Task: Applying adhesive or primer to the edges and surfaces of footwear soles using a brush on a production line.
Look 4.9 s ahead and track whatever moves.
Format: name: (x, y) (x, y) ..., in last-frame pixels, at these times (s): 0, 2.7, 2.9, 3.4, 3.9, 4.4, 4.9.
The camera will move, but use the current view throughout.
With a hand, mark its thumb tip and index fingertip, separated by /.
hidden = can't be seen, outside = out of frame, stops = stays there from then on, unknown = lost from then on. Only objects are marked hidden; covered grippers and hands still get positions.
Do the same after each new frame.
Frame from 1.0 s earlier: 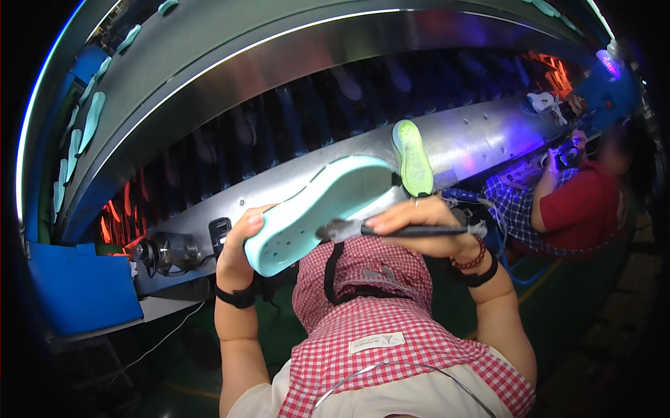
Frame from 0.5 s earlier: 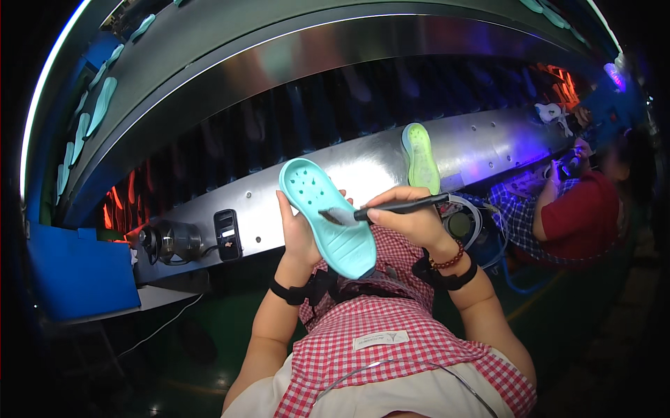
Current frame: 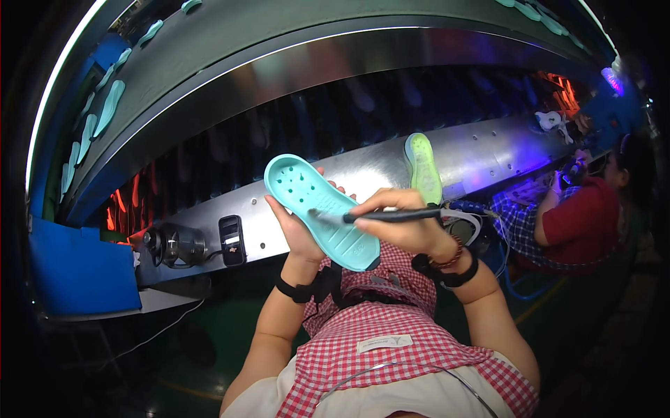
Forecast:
black-handled glue brush: (377, 216) (388, 244) (403, 250) (425, 240) (388, 218) (396, 235) (420, 202)
turquoise shoe sole: (321, 213) (362, 195) (358, 218) (346, 229) (351, 204) (329, 199) (135, 87)
left hand: (263, 196)/(318, 170) (315, 188)/(346, 185) (332, 205)/(351, 204) (324, 215)/(342, 212) (326, 208)/(347, 196) (302, 212)/(318, 189) (108, 120)/(127, 109)
right hand: (361, 238)/(354, 223) (384, 267)/(372, 257) (396, 265)/(384, 259) (419, 251)/(404, 243) (385, 219)/(376, 214) (398, 231)/(390, 224) (423, 203)/(415, 197)

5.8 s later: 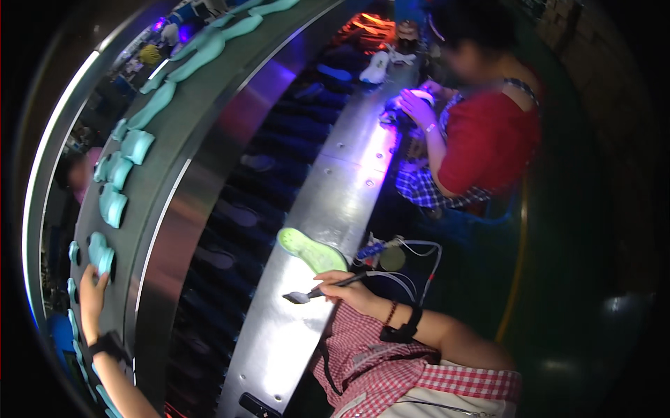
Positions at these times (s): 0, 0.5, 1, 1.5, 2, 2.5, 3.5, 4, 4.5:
black-handled glue brush: (325, 288) (299, 283) (279, 343) (271, 373) (282, 385) (291, 382) (300, 392) (297, 386) (317, 399)
turquoise shoe sole: (100, 254) (151, 376) (282, 350) (274, 351) (277, 361) (256, 368) (268, 345) (298, 369) (284, 375)
left hand: (103, 277)/(97, 277) (180, 404)/(172, 384) (244, 379)/(250, 352) (242, 382)/(244, 354) (239, 389)/(243, 363) (229, 410)/(223, 375) (246, 389)/(258, 370) (263, 398)/(284, 379) (228, 416)/(245, 400)
right hand: (324, 288)/(315, 280) (297, 294)/(288, 283) (280, 348)/(269, 343) (268, 380)/(257, 377) (285, 398)/(275, 394) (298, 390)/(284, 390) (306, 400)/(291, 399) (314, 393)/(298, 397) (328, 406)/(310, 407)

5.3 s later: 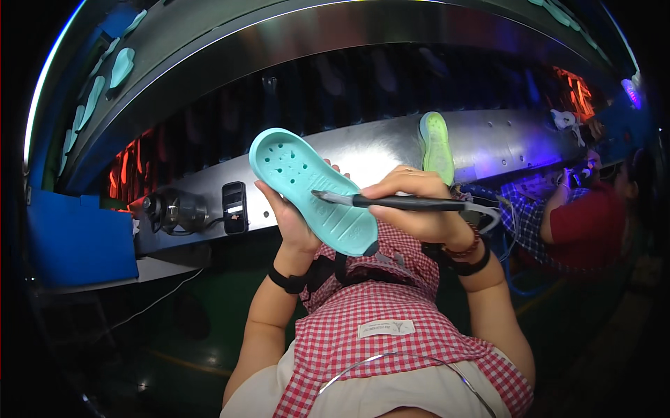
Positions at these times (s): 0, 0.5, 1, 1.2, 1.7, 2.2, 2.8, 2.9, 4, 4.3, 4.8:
black-handled glue brush: (389, 202) (399, 220) (388, 208) (383, 216) (391, 247) (424, 235) (439, 210) (405, 204) (404, 204) (459, 169) (447, 176)
turquoise shoe sole: (313, 193) (285, 174) (305, 143) (307, 137) (343, 144) (361, 202) (346, 188) (362, 182) (337, 159) (230, 89) (145, 36)
left hand: (254, 183)/(312, 154) (218, 172)/(280, 131) (261, 172)/(305, 137) (259, 168)/(306, 131) (290, 151)/(335, 143) (334, 180)/(355, 181) (319, 179)/(338, 173) (321, 169)/(347, 163) (274, 170)/(329, 161) (155, 121)/(219, 80) (226, 17)/(189, 29)
right hand: (372, 228)/(365, 213) (391, 235)/(380, 222) (376, 223)/(367, 207) (375, 227)/(363, 210) (386, 257)/(378, 243) (417, 243)/(400, 239) (430, 226)/(416, 209) (403, 212)/(389, 199) (412, 208)/(394, 193) (480, 174)/(467, 159) (460, 176)/(449, 168)

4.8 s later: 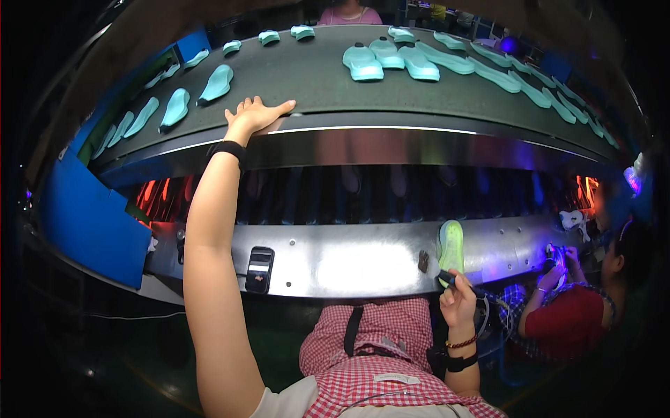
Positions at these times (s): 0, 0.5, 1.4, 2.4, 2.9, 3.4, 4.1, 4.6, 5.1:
black-handled glue brush: (448, 278) (446, 277) (455, 283) (458, 283) (466, 276) (453, 262) (397, 251) (416, 258) (410, 299)
turquoise shoe sole: (362, 63) (362, 63) (362, 63) (362, 63) (355, 65) (312, 203) (373, 276) (371, 270) (352, 257)
turquoise shoe sole: (387, 53) (387, 53) (392, 45) (485, 72) (483, 77) hidden hidden hidden hidden
turquoise shoe sole: (419, 64) (419, 64) (418, 63) (510, 90) (510, 87) hidden hidden hidden hidden
left hand: (292, 102)/(255, 96) (273, 98)/(252, 92) (421, 73)/(396, 58) (497, 92)/(494, 79) (330, 77)/(316, 77) (272, 224)/(307, 212) (335, 255)/(370, 248) (330, 245)/(373, 242) (308, 246)/(350, 230)
right hand: (459, 278)/(451, 271) (455, 277)/(448, 268) (461, 284)/(456, 278) (461, 284)/(457, 278) (466, 278)/(465, 270) (455, 263)/(454, 255) (385, 256)/(384, 247) (401, 270)/(397, 259) (399, 306)/(392, 293)

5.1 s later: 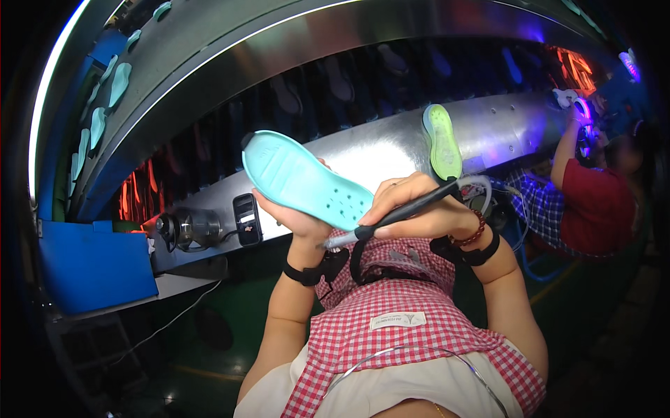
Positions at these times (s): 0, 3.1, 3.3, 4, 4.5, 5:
black-handled glue brush: (390, 217) (383, 221) (403, 204) (387, 224) (391, 216) (413, 240)
turquoise shoe sole: (308, 182) (317, 199) (301, 195) (297, 157) (312, 149) (367, 192)
left hand: (257, 187)/(298, 150) (256, 192)/(312, 152) (236, 196)/(287, 146) (261, 191)/(302, 152) (267, 179)/(314, 146) (336, 177)/(361, 178)
right hand: (379, 230)/(365, 214) (375, 240)/(367, 225) (386, 233)/(375, 216) (380, 226)/(370, 214) (379, 231)/(367, 217) (406, 248)/(393, 245)

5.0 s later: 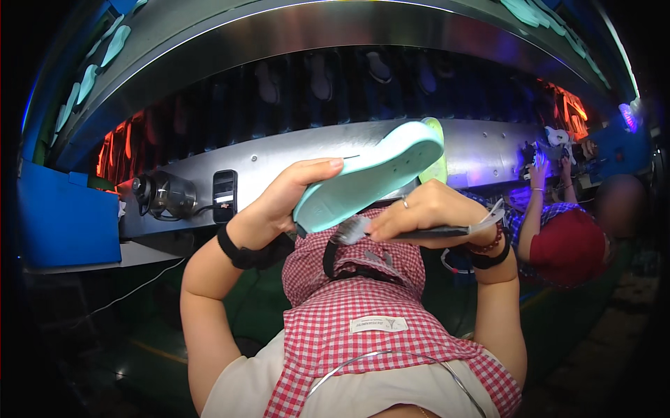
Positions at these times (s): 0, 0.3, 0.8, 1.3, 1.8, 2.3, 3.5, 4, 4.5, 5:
black-handled glue brush: (403, 232) (414, 231) (417, 208) (380, 194) (389, 176) (389, 185) (446, 196) (448, 187) (460, 174) (390, 173)
turquoise shoe sole: (366, 178) (357, 194) (342, 190) (349, 168) (339, 166) (337, 163) outside stops
turquoise shoe sole: hidden hidden hidden hidden hidden hidden outside outside (325, 183) (352, 183)
left hand: (336, 159)/(358, 166) (340, 175)/(356, 180) (323, 175)/(340, 174) (316, 166)/(346, 166) (316, 165)/(342, 164) (320, 162)/(341, 160) outside outside (296, 173)/(354, 169) (305, 155)/(362, 155)
right hand: (395, 240)/(383, 234) (410, 238)/(393, 232) (414, 221)/(400, 206) (373, 194)/(365, 188) (380, 176)/(375, 168) (375, 177)/(374, 166) (451, 196)/(447, 190) (445, 190)/(447, 181) (460, 179)/(463, 167) (389, 176)/(383, 163)

